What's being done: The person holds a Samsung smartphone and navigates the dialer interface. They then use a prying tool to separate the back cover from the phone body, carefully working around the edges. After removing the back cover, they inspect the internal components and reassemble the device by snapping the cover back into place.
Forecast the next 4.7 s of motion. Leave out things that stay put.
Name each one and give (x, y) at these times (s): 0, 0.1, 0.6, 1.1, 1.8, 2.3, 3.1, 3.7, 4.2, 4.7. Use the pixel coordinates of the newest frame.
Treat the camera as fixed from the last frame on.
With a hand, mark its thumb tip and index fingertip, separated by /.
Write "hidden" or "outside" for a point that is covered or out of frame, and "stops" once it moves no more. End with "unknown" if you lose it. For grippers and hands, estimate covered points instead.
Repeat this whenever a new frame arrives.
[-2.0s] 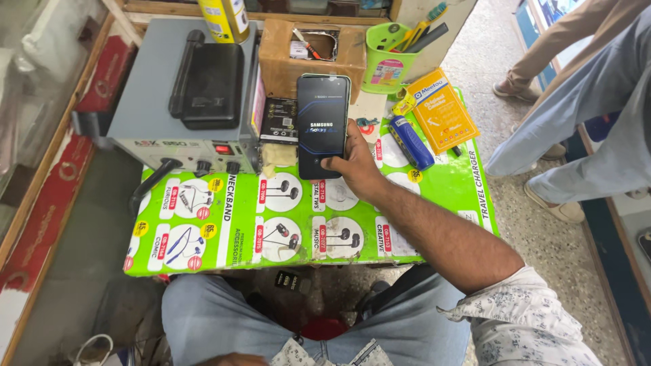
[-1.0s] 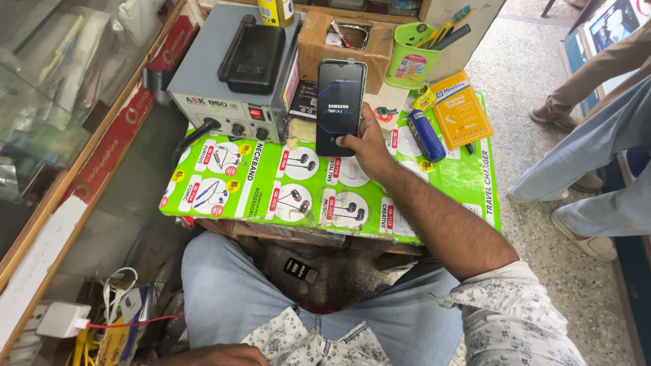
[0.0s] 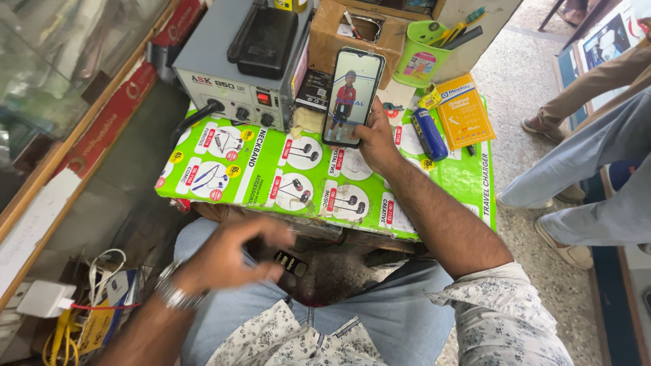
black Samsung smartphone body: (352, 98) (352, 100) (360, 97) (362, 98) (365, 92) (366, 92) (362, 93) (361, 95) (369, 96) (368, 95)
left hand: (279, 274)/(288, 238) (305, 214)/(302, 180) (365, 117)/(327, 70) (344, 106)/(341, 68) (337, 109)/(349, 64) (344, 112)/(348, 66) (344, 104)/(344, 69) (347, 98)/(345, 71) (354, 110)/(351, 72) (353, 116)/(348, 71)
right hand: (353, 135)/(354, 92) (353, 137)/(354, 93) (379, 109)/(362, 97) (380, 110)/(364, 100) (385, 102)/(368, 95) (362, 130)/(370, 92) (366, 126)/(367, 91) (363, 125)/(365, 95) (378, 105)/(370, 97) (375, 114)/(368, 94)

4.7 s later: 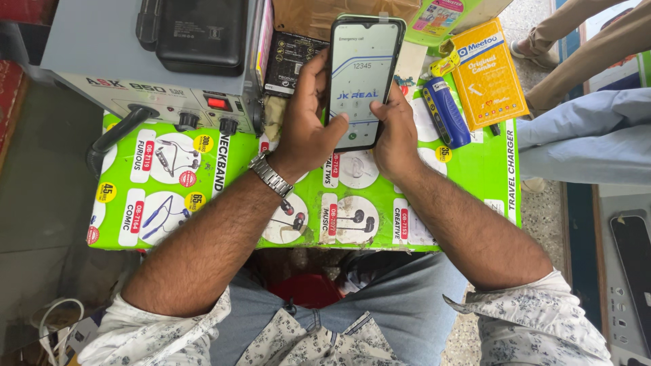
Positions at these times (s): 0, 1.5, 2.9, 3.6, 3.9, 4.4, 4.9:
black Samsung smartphone body: (362, 83) (360, 84) (359, 85) (354, 79) (338, 79) (327, 72) (312, 86)
light green phone back cover: hidden hidden hidden hidden (364, 79) (354, 80) (348, 84)
left hand: (345, 116)/(332, 51) (344, 107)/(330, 51) (340, 118)/(327, 53) (353, 108)/(319, 42) (355, 112)/(316, 41) (336, 111)/(324, 42) (306, 109)/(335, 62)
right hand: (373, 108)/(361, 78) (375, 97)/(357, 81) (359, 113)/(357, 80) (371, 107)/(358, 81) (352, 128)/(343, 86) (357, 124)/(351, 80) (357, 126)/(366, 76)

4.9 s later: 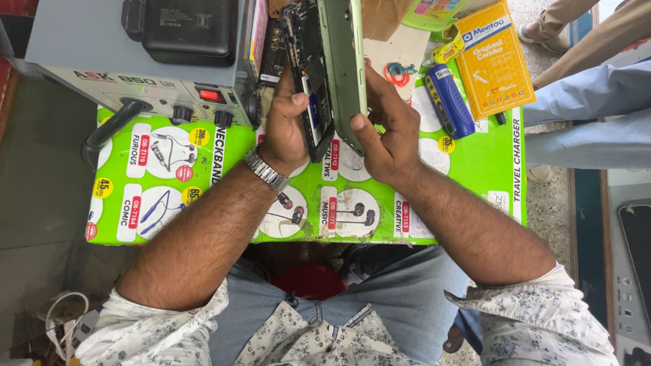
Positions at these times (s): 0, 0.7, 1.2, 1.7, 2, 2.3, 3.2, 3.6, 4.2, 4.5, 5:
black Samsung smartphone body: (308, 76) (309, 82) (307, 76) (288, 79) (285, 75) (286, 77) (357, 121) (349, 115) (355, 123) stops
light green phone back cover: (346, 73) (334, 77) (332, 73) (309, 72) (309, 73) (311, 76) (369, 132) (368, 138) (368, 148) stops
small black phone bracket: hidden (346, 128) (346, 128) (346, 128) (346, 128) (353, 122) (410, 98) (404, 94) (394, 98) (387, 104) (382, 98)
left hand: (303, 100)/(332, 50) (315, 93)/(339, 46) (334, 93)/(325, 35) (311, 86)/(297, 23) (308, 80)/(295, 19) (305, 79)/(301, 17) (373, 138)/(385, 94) (358, 111)/(380, 93) (367, 125)/(387, 99) (369, 124)/(385, 97) (366, 121)/(388, 111)
right hand: (355, 117)/(364, 64) (327, 137)/(357, 65) (328, 138)/(352, 77) (491, 27)/(511, 44) (348, 133)/(354, 120) (358, 123)/(362, 116) (414, 95)/(420, 89) (408, 95)/(414, 88) (412, 96)/(405, 91) (402, 103)/(396, 89) (391, 100)/(399, 88)

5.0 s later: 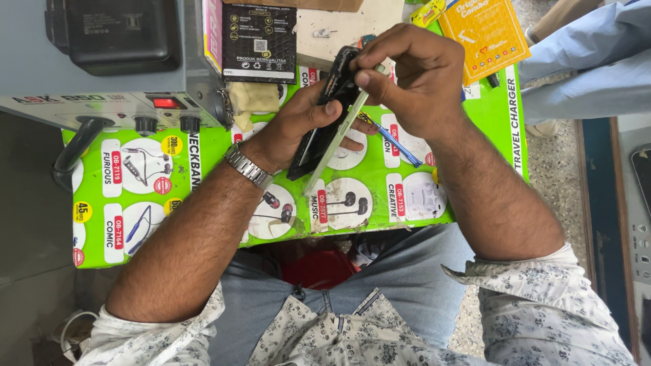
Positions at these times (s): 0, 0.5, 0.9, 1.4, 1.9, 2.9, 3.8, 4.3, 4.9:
black Samsung smartphone body: (325, 112) (325, 113) (324, 114) (324, 114) (323, 116) (323, 115) (311, 94) stops
light green phone back cover: (342, 130) (345, 138) (343, 136) (341, 140) (338, 142) (340, 143) (338, 113) (347, 100) (346, 85)
small black phone bracket: (348, 77) (342, 79) (343, 78) (347, 79) (342, 79) (351, 69) (334, 72) (321, 92) (313, 86)
left hand: (335, 105)/(364, 87) (337, 116)/(362, 101) (336, 115)/(361, 98) (331, 118)/(361, 95) (310, 86)/(362, 97) (340, 132)/(361, 106) (342, 126)/(326, 61) (354, 128)/(307, 38) (362, 127)/(302, 44)
right hand: (360, 76)/(368, 62) (361, 79)/(369, 63) (362, 75)/(375, 57) (363, 68)/(379, 56) (356, 75)/(372, 64) (368, 66)/(383, 46) (348, 94)/(368, 81) (334, 112)/(347, 112) (334, 109)/(328, 95)

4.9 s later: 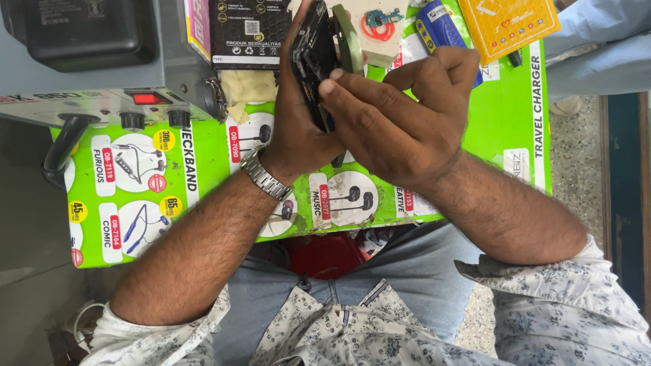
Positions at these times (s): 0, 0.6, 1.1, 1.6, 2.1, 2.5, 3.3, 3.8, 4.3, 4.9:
black Samsung smartphone body: (316, 73) (319, 79) (323, 84) (324, 84) (321, 80) (326, 94) (349, 100) (346, 98) stops
light green phone back cover: (352, 66) (355, 78) (356, 89) (357, 74) (351, 95) (355, 124) (367, 146) stops
left hand: (369, 113)/(301, 20) (354, 125)/(314, 23) (294, 93)/(339, 40) (313, 88)/(329, 39) (311, 82)/(348, 67) (325, 77)/(367, 70) (355, 86)/(363, 49) (354, 84)/(365, 74) (347, 68)/(355, 83) (346, 66)/(338, 93)
right hand: (337, 96)/(331, 82) (333, 95)/(323, 78) (329, 98)/(327, 81) (342, 96)/(341, 91) (329, 113)/(332, 86) (371, 35)/(378, 14) (364, 50)/(358, 45) (359, 50)/(358, 43) (357, 53)/(351, 41) (360, 51)/(350, 43)

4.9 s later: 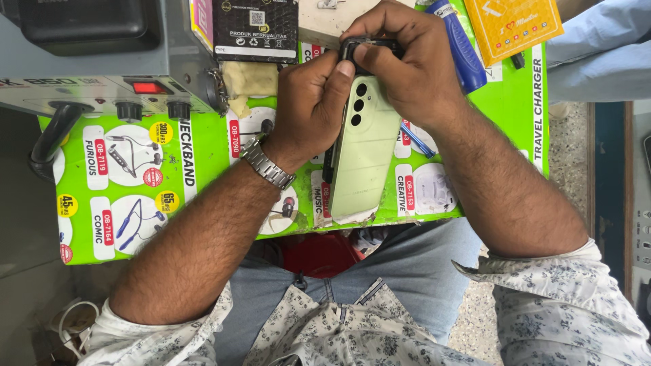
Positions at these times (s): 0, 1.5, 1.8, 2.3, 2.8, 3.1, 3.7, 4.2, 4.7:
black Samsung smartphone body: (348, 94) (344, 88) (346, 93) (349, 97) (351, 89) (339, 79) (318, 75) (334, 79) (347, 85)
light green phone back cover: (364, 147) (362, 147) (364, 151) (367, 157) (361, 142) (355, 134) (352, 103) (354, 112) (370, 116)
left hand: (350, 65)/(341, 92) (333, 69)/(340, 63) (341, 73)/(344, 68) (343, 81)/(346, 79) (344, 69)/(367, 64) (330, 60)/(362, 37) (293, 45)/(320, 22) (317, 58)/(333, 24) (340, 69)/(342, 30)
right hand: (364, 50)/(354, 42) (369, 54)/(356, 27) (354, 61)/(358, 50) (358, 71)/(367, 61) (376, 48)/(376, 35) (365, 37)/(389, 4) (340, 107)/(356, 6) (342, 88)/(362, 19) (367, 67)/(375, 23)

